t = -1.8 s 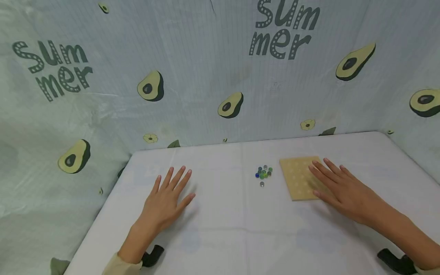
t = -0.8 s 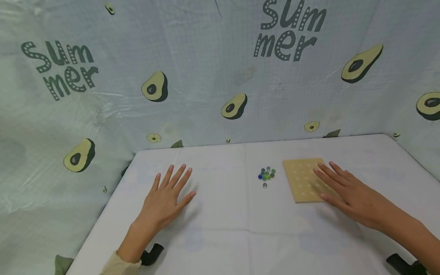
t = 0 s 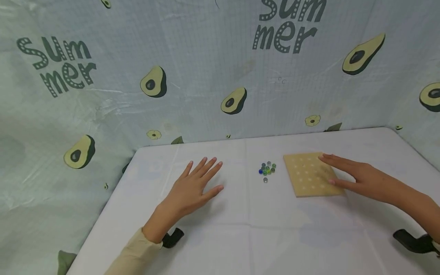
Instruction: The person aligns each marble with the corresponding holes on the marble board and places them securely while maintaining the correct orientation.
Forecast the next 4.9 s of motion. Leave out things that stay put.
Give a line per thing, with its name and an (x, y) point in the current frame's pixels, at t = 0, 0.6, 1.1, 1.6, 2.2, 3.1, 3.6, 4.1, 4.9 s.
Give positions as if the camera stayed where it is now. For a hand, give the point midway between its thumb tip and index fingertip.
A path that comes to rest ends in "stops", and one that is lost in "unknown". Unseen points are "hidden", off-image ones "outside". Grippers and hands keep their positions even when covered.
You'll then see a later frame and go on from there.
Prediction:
clear gray glass marble: (265, 180) (265, 180) (265, 180) (265, 180) (265, 180) (266, 180) (269, 174) (271, 162) (279, 155)
left hand: (218, 176) (248, 178) (256, 177) (261, 179) (263, 180) (264, 181) (266, 174) (267, 163) (276, 156)

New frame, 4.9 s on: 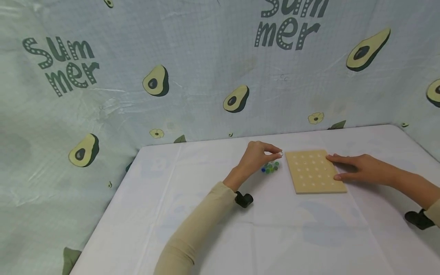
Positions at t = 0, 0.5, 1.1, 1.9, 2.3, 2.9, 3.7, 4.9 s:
clear gray glass marble: (282, 153) (288, 151) (291, 149) (293, 152) hidden hidden (294, 156) (294, 156)
left hand: (278, 154) (286, 152) (289, 149) (291, 152) (293, 154) (292, 155) (268, 157) (270, 162)

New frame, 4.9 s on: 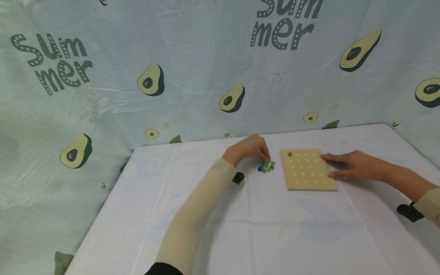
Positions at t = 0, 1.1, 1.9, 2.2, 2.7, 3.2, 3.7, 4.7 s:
clear swirled glass marble: (268, 161) (273, 155) (280, 149) (284, 149) (290, 149) (296, 150) (297, 151) hidden
left hand: (266, 161) (270, 156) (276, 150) (281, 150) (288, 150) (293, 152) stops

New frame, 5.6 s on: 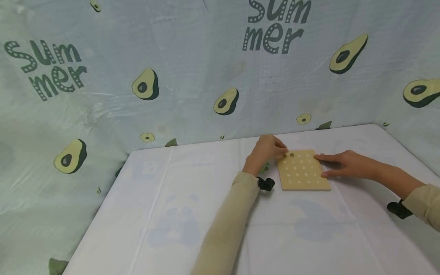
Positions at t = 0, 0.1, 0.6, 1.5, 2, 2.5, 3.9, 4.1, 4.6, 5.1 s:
teal glass marble: (258, 164) (258, 164) (258, 164) (258, 164) (259, 164) (258, 164) (270, 156) (272, 156) (275, 156) (285, 156)
left hand: (284, 151) (278, 149) (255, 157) (256, 165) (256, 165) (256, 163) (267, 156) (269, 156) (272, 156) (282, 156)

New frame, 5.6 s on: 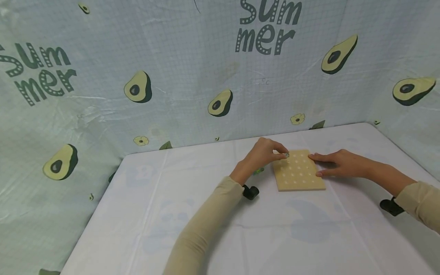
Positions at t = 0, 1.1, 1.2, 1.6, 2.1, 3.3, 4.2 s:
left hand: (284, 156) (288, 152) (288, 152) (291, 152) (292, 153) (293, 153) (250, 148)

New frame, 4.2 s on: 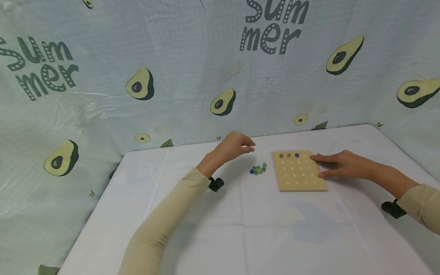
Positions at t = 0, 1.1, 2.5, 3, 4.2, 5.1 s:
dark blue glass marble: (252, 172) (252, 171) (250, 170) (250, 163) (258, 160) (270, 160)
left hand: (252, 149) (249, 172) (247, 171) (247, 165) (255, 161) (267, 161)

